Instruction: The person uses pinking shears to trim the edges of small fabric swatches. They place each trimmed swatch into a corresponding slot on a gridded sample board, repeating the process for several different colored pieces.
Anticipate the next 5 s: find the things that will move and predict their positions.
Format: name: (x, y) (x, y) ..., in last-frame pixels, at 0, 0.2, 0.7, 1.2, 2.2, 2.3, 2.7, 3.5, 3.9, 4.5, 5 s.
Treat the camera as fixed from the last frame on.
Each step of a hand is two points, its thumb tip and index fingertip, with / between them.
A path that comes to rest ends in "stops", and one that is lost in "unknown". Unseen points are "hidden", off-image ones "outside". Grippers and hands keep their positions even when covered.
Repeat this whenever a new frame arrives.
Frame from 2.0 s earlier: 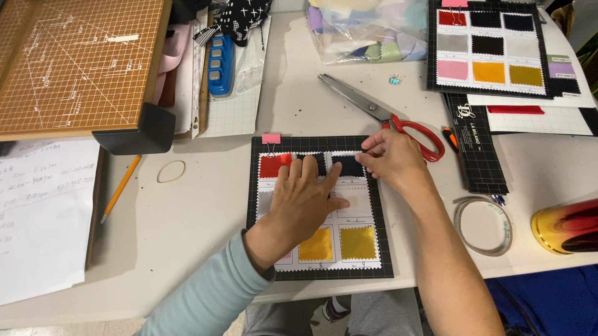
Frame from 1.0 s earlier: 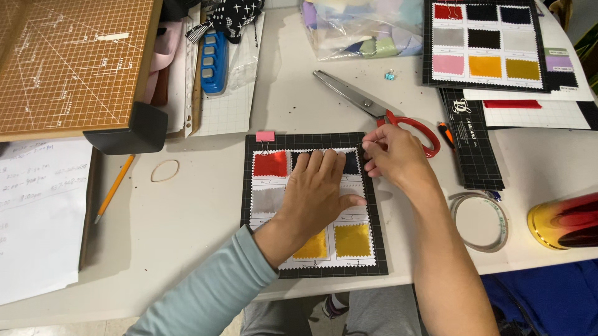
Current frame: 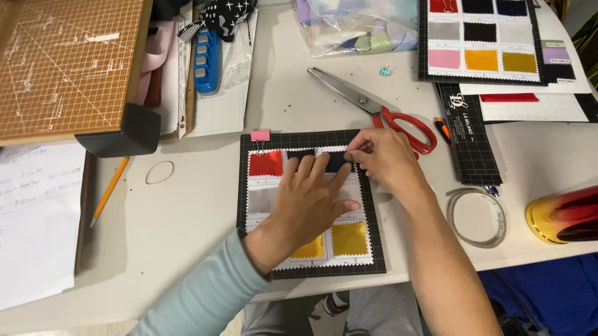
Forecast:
left hand: (361, 205)/(345, 171) (349, 198)/(336, 174) (319, 194)/(325, 178) (299, 155)/(305, 140) (306, 167)/(318, 155) (306, 167)/(317, 155) (319, 175)/(323, 147) (329, 179)/(328, 139) (330, 180)/(326, 140) (331, 183)/(324, 139) (330, 181)/(326, 143)
right hand: (354, 158)/(348, 153) (353, 159)/(348, 153) (361, 157)/(354, 152) (366, 143)/(360, 136) (363, 145)/(352, 137) (361, 144)/(351, 137) (356, 148)/(351, 135) (358, 141)/(355, 130) (344, 160)/(339, 138) (334, 164)/(332, 145) (343, 159)/(348, 155)

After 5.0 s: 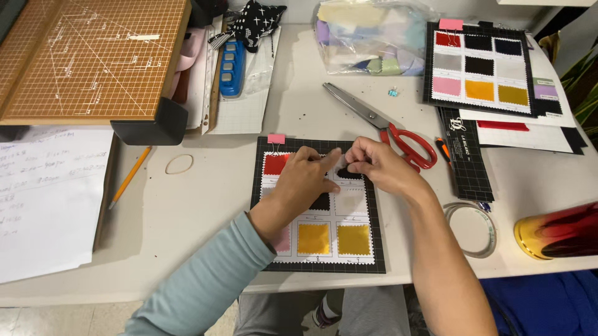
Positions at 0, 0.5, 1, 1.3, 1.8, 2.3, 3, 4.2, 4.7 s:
navy blue fabric swatch: (349, 172) (350, 170) (347, 167) (350, 168) (387, 154) (344, 138) (341, 137) (338, 137) (310, 116)
left hand: (338, 187)/(336, 152) (337, 191)/(340, 169) (337, 187)/(340, 162) (338, 189)/(339, 165) (338, 189)/(336, 164) (340, 137)/(322, 135) (333, 139)/(320, 139) (333, 139)/(332, 123) (315, 121)/(307, 103)
right hand: (351, 167)/(357, 164) (342, 188)/(349, 171) (346, 179)/(348, 174) (356, 168)/(355, 168) (392, 155)/(390, 155) (344, 150)/(345, 148) (341, 145)/(344, 126) (344, 143)/(347, 121) (396, 154)/(404, 135)

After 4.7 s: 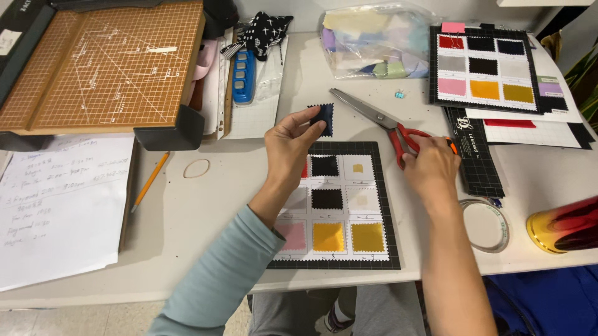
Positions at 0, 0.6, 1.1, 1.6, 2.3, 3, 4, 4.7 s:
navy blue fabric swatch: (321, 119) (307, 106) (291, 91) (279, 70) stops
red-handled pinking shears: (388, 123) (393, 124) (385, 90) (323, 113) (313, 125) (308, 129) stops
left hand: (326, 124)/(318, 107) (312, 115)/(301, 94) (299, 97)/(285, 76) (290, 77)/(266, 53) (288, 82)/(266, 57) stops
right hand: (404, 154)/(411, 136) (411, 162)/(417, 137) (361, 134)/(367, 133) (320, 173)/(315, 143) (308, 184)/(306, 153) (307, 187)/(301, 162) (311, 184)/(301, 168) (306, 184)/(303, 171)

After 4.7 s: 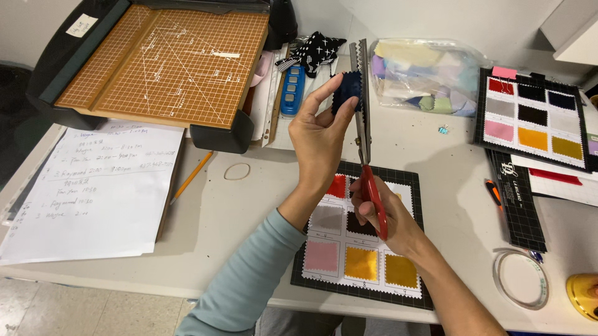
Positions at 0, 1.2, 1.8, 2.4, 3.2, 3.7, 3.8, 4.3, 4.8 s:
navy blue fabric swatch: (348, 92) (346, 93) (357, 101) (360, 99) (355, 95) stops
red-handled pinking shears: (364, 152) (388, 140) (444, 156) (392, 144) (374, 151) stops
left hand: (351, 105)/(336, 80) (354, 105)/(339, 77) (363, 116)/(353, 85) (365, 116)/(353, 83) (359, 114)/(343, 82) stops
right hand: (361, 206)/(349, 191) (379, 186)/(372, 176) (427, 198)/(447, 191) (383, 199)/(381, 173) (380, 213)/(354, 178) (376, 207)/(353, 181) (376, 206)/(353, 183) (372, 205)/(351, 186) (369, 203)/(353, 187)

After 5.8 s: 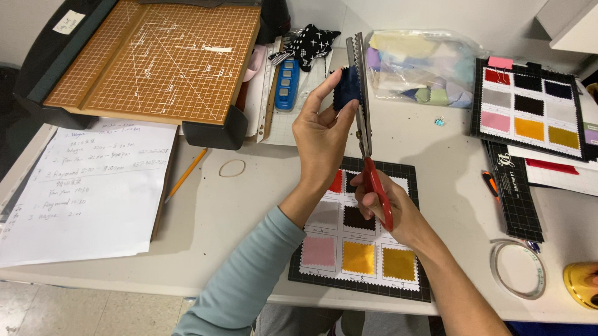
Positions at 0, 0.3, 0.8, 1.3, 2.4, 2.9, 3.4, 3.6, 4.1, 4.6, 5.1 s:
navy blue fabric swatch: (348, 88) (345, 87) (349, 91) (363, 102) (379, 124) (393, 150) (395, 176) (398, 180) (401, 177) (396, 186) (396, 187)
red-handled pinking shears: (366, 146) (372, 142) (452, 139) (447, 153) (448, 156) (450, 156) (461, 156) stops
left hand: (354, 108)/(335, 76) (354, 104)/(334, 72) (355, 108)/(341, 76) (366, 120)/(361, 86) (379, 138)/(381, 108) (386, 165)/(397, 135) (392, 189)/(398, 148) (391, 191)/(398, 150) (383, 182)/(388, 152) (365, 209)/(374, 192) (377, 213)/(380, 192)
right hand: (363, 194)/(351, 185) (372, 189)/(354, 178) (440, 183)/(452, 184) (424, 191)/(450, 202) (446, 199)/(470, 181) (445, 176)/(468, 163) (401, 180)/(417, 152) (410, 176)/(415, 156) (409, 179)/(402, 171) (398, 191)/(395, 176) (399, 192)/(396, 178)

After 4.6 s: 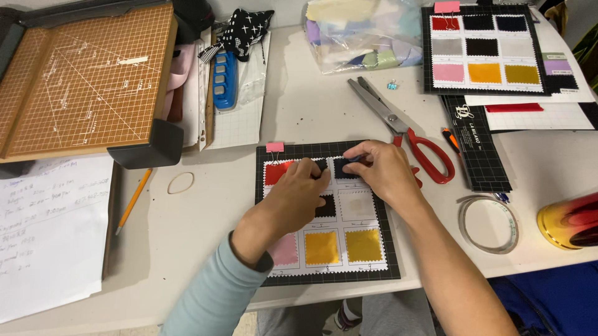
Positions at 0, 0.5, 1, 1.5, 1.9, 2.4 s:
left hand: (320, 198)/(328, 178) (331, 200)/(333, 178) (342, 200)/(338, 176) stops
right hand: (351, 172)/(346, 157) (352, 173)/(346, 159) (352, 172)/(347, 158) (358, 160)/(358, 150) (360, 164)/(361, 148) (359, 164)/(362, 146)

